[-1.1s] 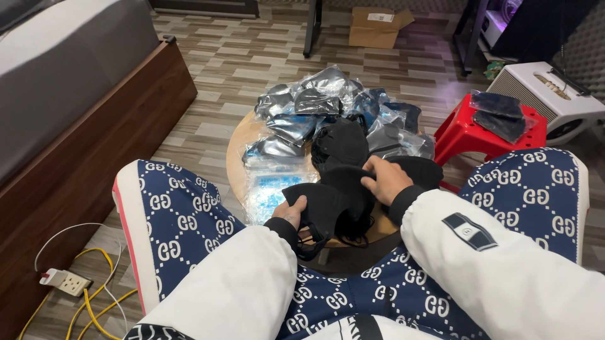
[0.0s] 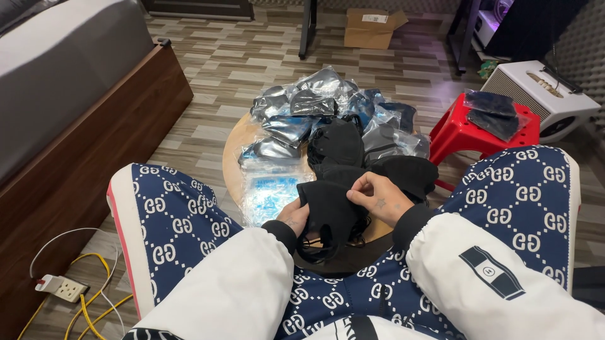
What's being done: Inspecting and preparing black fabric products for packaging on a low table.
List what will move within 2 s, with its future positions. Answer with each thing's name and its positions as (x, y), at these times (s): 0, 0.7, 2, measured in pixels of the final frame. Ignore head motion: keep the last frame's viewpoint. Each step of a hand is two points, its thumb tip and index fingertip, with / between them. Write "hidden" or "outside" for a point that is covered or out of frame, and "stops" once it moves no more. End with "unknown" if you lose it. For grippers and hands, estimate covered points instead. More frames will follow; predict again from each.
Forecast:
stack of black fabric masks: (328, 210) (333, 202) (344, 193)
left hand: (321, 191)/(317, 194) (310, 171)/(315, 176) (279, 183)/(271, 182)
right hand: (350, 195)/(353, 194) (348, 188)/(346, 190) (348, 186)/(362, 180)

